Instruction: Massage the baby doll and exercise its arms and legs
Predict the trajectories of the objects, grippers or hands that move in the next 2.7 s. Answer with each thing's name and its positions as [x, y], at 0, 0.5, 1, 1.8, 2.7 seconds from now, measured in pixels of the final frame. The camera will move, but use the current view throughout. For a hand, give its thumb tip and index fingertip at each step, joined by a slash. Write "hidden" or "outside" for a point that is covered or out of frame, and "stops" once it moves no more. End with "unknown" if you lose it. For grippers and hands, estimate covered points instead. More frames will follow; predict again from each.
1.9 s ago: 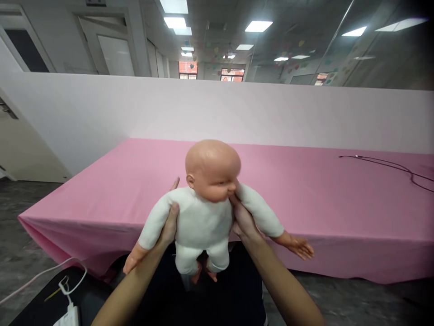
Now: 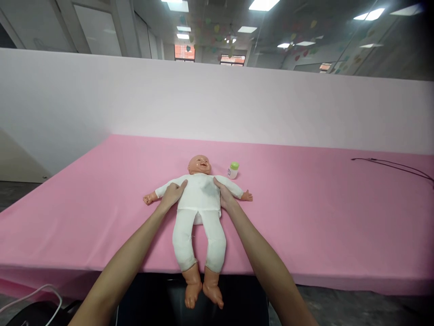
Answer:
left hand: [188, 180]/[186, 194] [205, 198]/[196, 181] [206, 201]/[195, 181] [217, 194]/[213, 181] [230, 174]/[227, 178]
right hand: [213, 177]/[207, 183] [212, 183]/[215, 195] [211, 186]/[221, 199] unknown

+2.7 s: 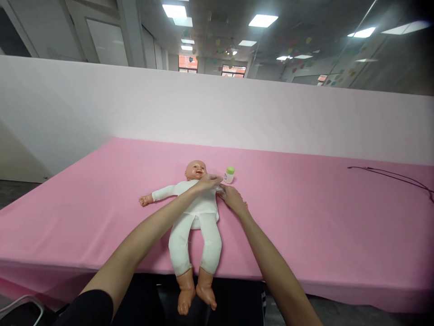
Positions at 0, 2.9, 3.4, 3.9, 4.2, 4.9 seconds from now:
right hand: [219, 192]/[216, 188] [203, 164]/[200, 166] [201, 164]/[200, 165] [198, 177]/[198, 163] [201, 177]/[199, 161] [202, 170]/[200, 162]

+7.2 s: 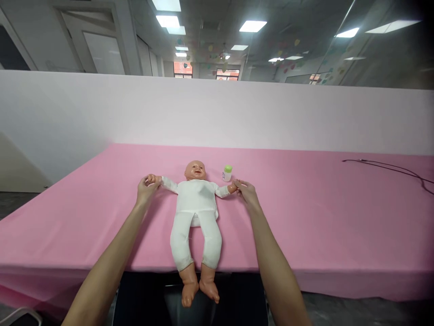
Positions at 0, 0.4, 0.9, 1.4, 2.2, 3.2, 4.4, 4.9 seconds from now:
left hand: [162, 181]/[156, 178] [174, 183]/[172, 182] [183, 193]/[189, 191] [166, 181]/[168, 184] [176, 187]/[179, 185] [172, 184]/[173, 182] [166, 181]/[165, 183] [179, 193]/[185, 190]
right hand: [231, 181]/[235, 184] [224, 181]/[224, 183] [213, 195]/[205, 192] [228, 179]/[228, 183] [215, 190]/[213, 184] [216, 187]/[217, 182] [227, 181]/[227, 184] [210, 196]/[207, 190]

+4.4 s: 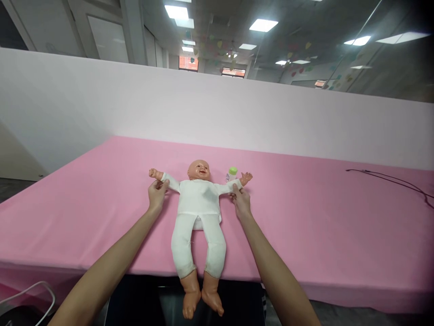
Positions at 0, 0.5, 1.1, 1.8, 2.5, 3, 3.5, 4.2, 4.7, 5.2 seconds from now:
left hand: [169, 180]/[167, 182] [182, 193]/[188, 190] [175, 184]/[175, 183] [167, 180]/[165, 184] [182, 192]/[187, 190] unknown
right hand: [232, 184]/[231, 187] [214, 198]/[211, 191] [226, 188]/[228, 184] [233, 184]/[234, 185] [217, 199]/[215, 193] [242, 183]/[242, 187] unknown

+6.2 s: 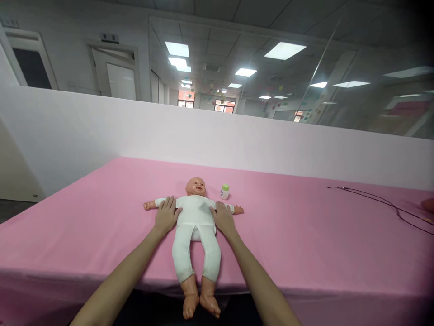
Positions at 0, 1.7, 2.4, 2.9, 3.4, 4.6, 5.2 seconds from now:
left hand: [182, 208]/[178, 199] [170, 193]/[167, 192] [179, 187]/[177, 188] [177, 215]/[179, 208] [184, 187]/[179, 192] [180, 195]/[179, 191] [173, 223]/[178, 212]
right hand: [211, 208]/[213, 204] [220, 203]/[223, 199] [214, 193]/[214, 194] [217, 214]/[215, 208] [212, 192]/[213, 195] [216, 202]/[214, 196] [213, 194]/[212, 191]

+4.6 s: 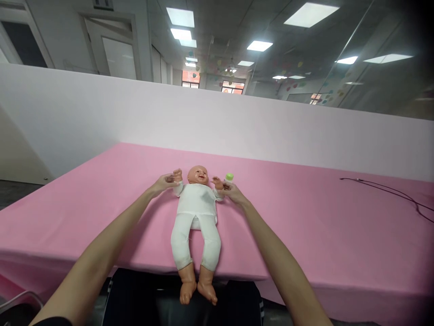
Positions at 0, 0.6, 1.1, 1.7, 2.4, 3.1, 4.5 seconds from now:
left hand: [181, 184]/[180, 179] [173, 211]/[178, 200] [185, 173]/[181, 180] [174, 204]/[178, 204] [183, 179]/[180, 180] [170, 188]/[166, 180] unknown
right hand: [218, 191]/[217, 185] [216, 184]/[214, 179] [213, 181]/[215, 185] [223, 216]/[219, 208] [216, 184]/[214, 185] [225, 196]/[224, 188] [233, 185]/[228, 173]

